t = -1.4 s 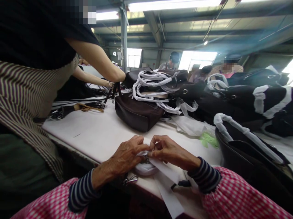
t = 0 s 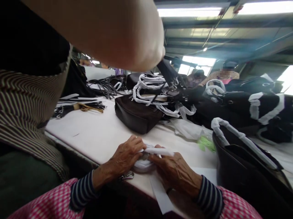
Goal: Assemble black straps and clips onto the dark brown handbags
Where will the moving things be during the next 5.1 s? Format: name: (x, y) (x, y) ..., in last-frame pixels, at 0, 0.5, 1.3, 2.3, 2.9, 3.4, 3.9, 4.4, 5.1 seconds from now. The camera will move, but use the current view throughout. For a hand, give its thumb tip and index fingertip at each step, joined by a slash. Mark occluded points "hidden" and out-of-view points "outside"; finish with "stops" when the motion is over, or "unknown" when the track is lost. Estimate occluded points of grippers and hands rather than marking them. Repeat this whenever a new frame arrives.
left hand: (142, 154)/(146, 153) (143, 152)/(143, 156) (142, 152)/(142, 155) (144, 154)/(142, 156) (144, 154)/(145, 155) (144, 152)/(145, 153) (140, 147)/(141, 151) (142, 164)/(139, 163) (141, 160)/(143, 159)
right hand: (157, 164)/(150, 164) (158, 164)/(150, 160) (160, 167)/(153, 163) (153, 154)/(150, 158) (151, 154)/(154, 159) (149, 154)/(147, 156) (149, 154)/(144, 156) (149, 156)/(146, 157) (151, 156)/(146, 157)

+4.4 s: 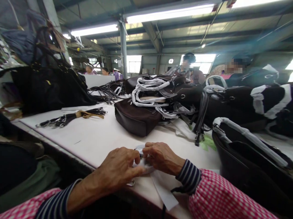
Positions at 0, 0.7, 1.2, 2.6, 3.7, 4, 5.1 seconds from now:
left hand: (140, 168)/(137, 167) (139, 164)/(141, 163) (140, 162)/(139, 164) (139, 161)/(141, 164) (133, 157)/(135, 154) (134, 154)/(133, 154) (137, 157)/(142, 156)

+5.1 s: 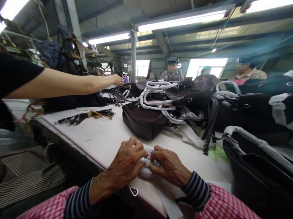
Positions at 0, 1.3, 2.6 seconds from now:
coiled strap wrapped in white paper: (147, 163) (153, 165) (155, 161)
left hand: (143, 161)/(147, 159) (146, 161)/(152, 163) (151, 164)/(152, 166)
right hand: (151, 167)/(153, 165) (166, 178)/(156, 175) (169, 179)/(159, 178)

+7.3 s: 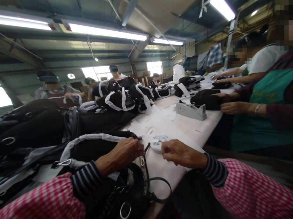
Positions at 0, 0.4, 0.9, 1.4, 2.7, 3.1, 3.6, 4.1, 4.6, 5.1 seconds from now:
thin black strap with metal clips: (149, 178) (150, 178) (150, 179) (150, 179) (149, 179) (149, 179) (148, 175) (147, 173) stops
left hand: (142, 153)/(140, 158) (147, 153)/(144, 159) (147, 168)/(140, 166) (139, 163)/(138, 163) (134, 147)/(136, 147) (134, 149)/(138, 149) (130, 141)/(130, 144) (127, 143)/(128, 144) (127, 143)/(129, 145) (127, 147)/(131, 147)
right hand: (164, 159)/(165, 159) (152, 155)/(152, 159) (161, 162)/(162, 165) (157, 165)/(157, 167) (142, 158)/(142, 160) (142, 157)/(142, 159) (138, 150)/(139, 153) (137, 149)/(137, 150) (136, 149)/(136, 149) (134, 149)/(133, 150)

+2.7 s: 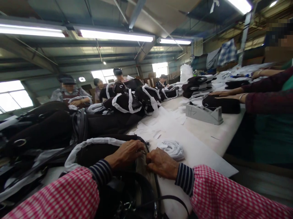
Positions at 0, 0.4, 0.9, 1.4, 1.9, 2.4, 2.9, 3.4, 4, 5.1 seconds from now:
thin black strap with metal clips: (159, 193) (159, 193) (158, 189) (157, 185) (157, 184) (157, 184) (154, 187) (154, 186) (156, 186) (154, 185)
left hand: (141, 153)/(143, 153) (141, 155)/(145, 155) (137, 146)/(137, 149) (134, 148)/(135, 149) (134, 149)/(136, 150) (134, 153)/(138, 152) (131, 147)/(135, 151) (139, 141)/(137, 144) (137, 143)/(134, 144) (139, 151)/(141, 146)
right hand: (150, 167)/(150, 169) (151, 166)/(151, 169) (146, 157)/(147, 161) (145, 156)/(145, 157) (143, 156)/(143, 156) (141, 156)/(141, 157) (144, 153)/(146, 154) (142, 150)/(143, 150) (143, 166)/(137, 170) (140, 145)/(143, 146)

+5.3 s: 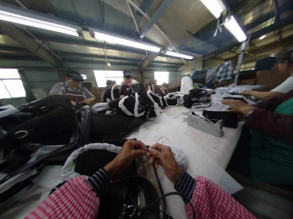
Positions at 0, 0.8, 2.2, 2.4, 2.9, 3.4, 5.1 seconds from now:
coiled strap wrapped in white paper: (178, 157) (178, 157) (178, 157) (178, 157) (178, 157) (178, 157) (169, 156)
thin black strap with metal clips: (163, 193) (162, 193) (161, 185) (159, 184) (161, 185) (162, 190) (165, 206)
left hand: (147, 153)/(147, 152) (147, 155)/(147, 160) (144, 156)/(145, 158) (144, 157)/(148, 159) (143, 159)/(145, 163) (144, 161)/(144, 165) outside
right hand: (149, 149)/(149, 152) (146, 152)/(147, 155) (145, 152)/(147, 157) (145, 152)/(148, 157) (142, 153)/(147, 158) (143, 158)/(147, 160) (169, 164)/(166, 149)

